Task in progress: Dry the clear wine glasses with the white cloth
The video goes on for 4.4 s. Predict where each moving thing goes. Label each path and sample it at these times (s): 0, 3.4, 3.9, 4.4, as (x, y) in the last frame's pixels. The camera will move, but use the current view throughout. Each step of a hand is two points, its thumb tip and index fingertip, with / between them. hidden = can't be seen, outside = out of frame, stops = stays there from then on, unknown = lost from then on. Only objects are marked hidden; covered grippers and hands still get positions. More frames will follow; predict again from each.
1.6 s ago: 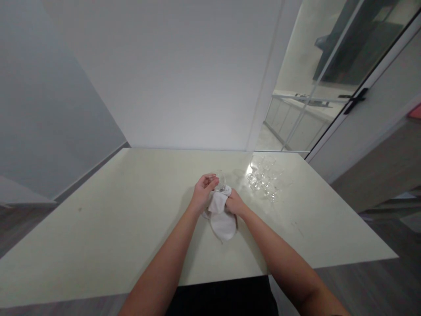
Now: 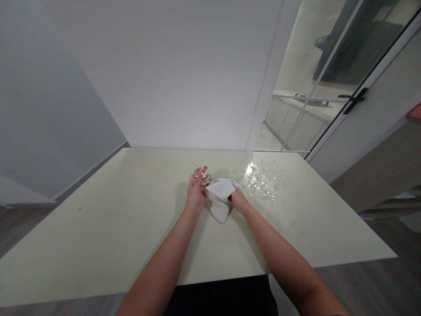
white cloth: (220, 197) (210, 210) (210, 210) (223, 217)
clear wine glass: (205, 180) (259, 193) (258, 193) hidden
left hand: (201, 174)/(201, 170) (274, 220)/(261, 208) (274, 220)/(261, 205) (238, 193)/(231, 188)
right hand: (225, 185)/(221, 181) (217, 206)/(216, 206) (218, 206)/(215, 205) (216, 200)/(213, 194)

